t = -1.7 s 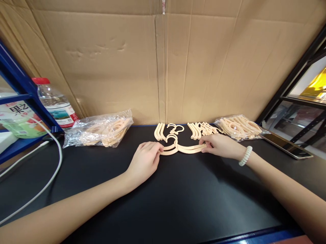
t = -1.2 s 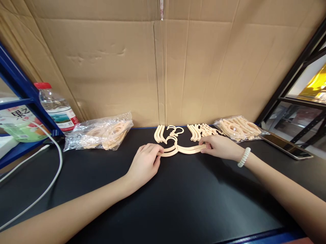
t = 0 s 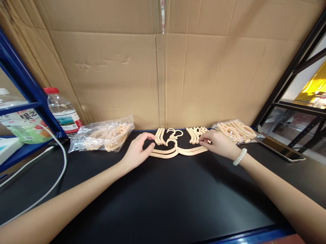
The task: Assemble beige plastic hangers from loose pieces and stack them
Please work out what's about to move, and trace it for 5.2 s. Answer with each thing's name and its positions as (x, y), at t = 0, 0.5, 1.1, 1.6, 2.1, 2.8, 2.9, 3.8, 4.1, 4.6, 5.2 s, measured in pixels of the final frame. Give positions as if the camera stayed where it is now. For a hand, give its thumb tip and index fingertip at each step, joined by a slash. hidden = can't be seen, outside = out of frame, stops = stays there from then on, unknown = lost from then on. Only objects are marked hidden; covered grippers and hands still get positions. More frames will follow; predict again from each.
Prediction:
curved beige hanger arm: (157, 136) (157, 136) (155, 138) (147, 137) (145, 141) (162, 147) (158, 150) (156, 160) (156, 161) (161, 167) (158, 163)
beige hanger hook: (173, 136) (173, 136) (171, 134) (175, 126) (186, 135) (185, 142) (184, 141) (183, 150) (181, 151) stops
left hand: (153, 143)/(155, 140) (152, 142)/(159, 142) (151, 144)/(158, 143) (149, 141)/(148, 141) (143, 138)/(142, 137) (174, 158)/(167, 158) (175, 161)/(165, 159) (175, 166)/(170, 167) (176, 166)/(170, 168) (176, 170)/(175, 175) (174, 168)/(172, 171)
right hand: (202, 141)/(200, 144) (184, 138)/(179, 134) (169, 137)/(169, 134) (175, 124)/(175, 124) (190, 130)/(191, 131) (185, 148)/(188, 134) (183, 151)/(183, 144) (179, 160)/(177, 161) (178, 160)/(178, 162) (177, 165)/(179, 167) (179, 161)/(180, 165)

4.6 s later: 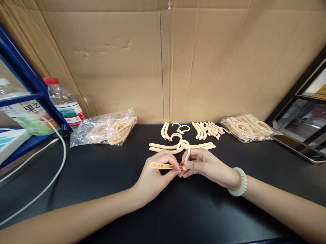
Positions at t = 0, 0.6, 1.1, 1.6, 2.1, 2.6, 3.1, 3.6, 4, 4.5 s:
curved beige hanger arm: (165, 166) (161, 161) (162, 166) (161, 159) (164, 153) (160, 149) (158, 148) (157, 148) (156, 148) (154, 150)
beige hanger hook: (186, 152) (187, 150) (186, 151) (185, 152) (186, 152) (181, 147) (179, 146) (179, 146) (178, 145) (177, 148)
curved beige hanger arm: (197, 130) (197, 130) (197, 130) (197, 130) (197, 130) (197, 130) (196, 125) (197, 125) (203, 122) (189, 126)
left hand: (182, 168)/(180, 174) (179, 166)/(177, 168) (180, 166)/(178, 171) (184, 169)/(178, 171) (183, 167)/(176, 157) (183, 163)/(181, 160) (182, 162)/(178, 161) (182, 162)/(178, 161) (181, 160)/(177, 160) (179, 159)/(175, 158)
right hand: (183, 164)/(184, 165) (185, 158)/(186, 163) (183, 159)/(186, 164) (180, 159)/(185, 163) (182, 156)/(182, 162) (199, 134)/(195, 136) (195, 134)/(194, 138) (196, 135)/(195, 138) (208, 118)/(204, 120) (193, 144)/(192, 145)

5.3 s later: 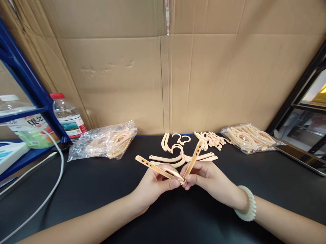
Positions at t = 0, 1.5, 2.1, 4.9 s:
curved beige hanger arm: (158, 169) (170, 179) (173, 168) (165, 166)
beige hanger hook: (176, 174) (189, 161) (187, 156) (187, 155)
curved beige hanger arm: (193, 161) (202, 173) (199, 167) (206, 167)
left hand: (183, 183)/(182, 182) (163, 162)/(164, 164) (166, 170)/(171, 172) (163, 140)/(161, 137)
right hand: (183, 178)/(180, 178) (210, 170)/(212, 167) (210, 162)/(209, 161) (195, 125)/(192, 119)

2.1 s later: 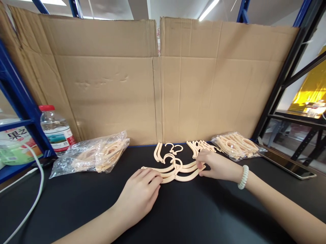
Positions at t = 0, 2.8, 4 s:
curved beige hanger arm: (166, 180) (158, 178) (158, 178)
beige hanger hook: (179, 148) (179, 148) (194, 147)
left hand: (158, 183)/(163, 184) (156, 151)/(154, 148) (156, 157)/(156, 156)
right hand: (202, 172)/(201, 171) (185, 136)/(183, 130) (194, 146)/(192, 148)

